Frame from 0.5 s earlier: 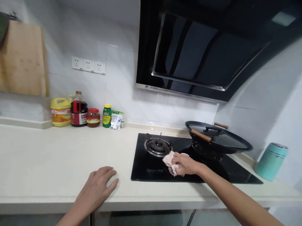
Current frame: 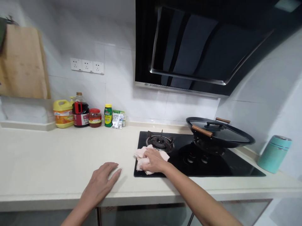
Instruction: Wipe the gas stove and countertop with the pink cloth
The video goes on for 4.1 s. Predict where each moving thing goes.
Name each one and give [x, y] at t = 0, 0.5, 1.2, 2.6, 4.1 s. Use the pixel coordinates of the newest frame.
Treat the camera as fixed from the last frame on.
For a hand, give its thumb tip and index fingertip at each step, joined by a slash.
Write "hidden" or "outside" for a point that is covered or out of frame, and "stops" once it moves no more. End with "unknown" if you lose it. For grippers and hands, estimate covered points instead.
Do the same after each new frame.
pink cloth: [147, 158] [135, 182] hidden [222, 193] [186, 187]
left hand: [118, 170]/[118, 168] [116, 167]/[115, 169] [119, 167]/[115, 167] [117, 168]/[115, 168] [194, 205]/[193, 184]
right hand: [142, 170]/[144, 160] [131, 203]/[133, 182] unknown

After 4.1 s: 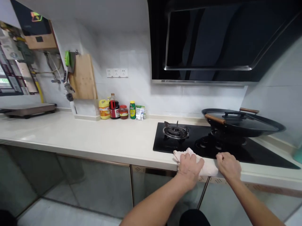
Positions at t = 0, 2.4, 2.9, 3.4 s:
pink cloth: [194, 163] [157, 165] [117, 162] [129, 162]
left hand: [201, 176]/[201, 161] [165, 175]/[166, 159] [120, 168]/[121, 154] [135, 169]/[135, 155]

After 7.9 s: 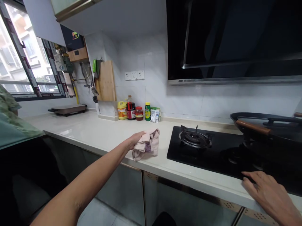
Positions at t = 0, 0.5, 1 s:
pink cloth: [147, 145] [151, 154] hidden

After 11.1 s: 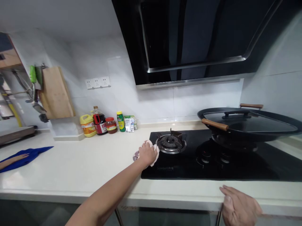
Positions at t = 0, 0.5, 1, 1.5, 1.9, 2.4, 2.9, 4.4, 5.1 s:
pink cloth: [148, 153] [155, 157] [166, 157] [153, 164] [169, 169] [164, 167] [183, 171] [278, 178] [159, 184]
left hand: [155, 148]/[153, 148] [165, 153]/[162, 152] [176, 157]/[172, 154] [161, 161]/[159, 156] [182, 169]/[181, 159] [143, 168]/[146, 163] [145, 173]/[147, 168] [149, 176]/[147, 167] [146, 173]/[148, 167]
right hand: [229, 197]/[222, 190] [229, 196]/[221, 189] [228, 197]/[222, 189] [226, 198]/[220, 189] [186, 180]/[182, 171] [151, 168]/[156, 155] [183, 170]/[183, 167] [269, 172]/[283, 167] [151, 202]/[156, 187]

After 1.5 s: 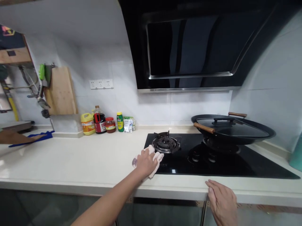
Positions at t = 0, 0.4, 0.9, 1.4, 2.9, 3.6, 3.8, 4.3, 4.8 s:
pink cloth: [149, 161] [163, 165] [159, 163] [176, 167] [253, 174] [154, 178] [156, 188] [216, 197] [269, 181]
left hand: [156, 158]/[155, 154] [174, 165]/[174, 157] [141, 163]/[143, 159] [142, 168]/[143, 165] [145, 171]/[144, 164] [143, 168]/[144, 163] stops
right hand: [210, 189]/[206, 183] [178, 174]/[175, 166] [147, 164]/[153, 153] [176, 167]/[175, 164] [246, 169]/[257, 165] [146, 193]/[151, 179] [161, 194]/[157, 189] [221, 195]/[217, 192] [273, 184]/[274, 178]

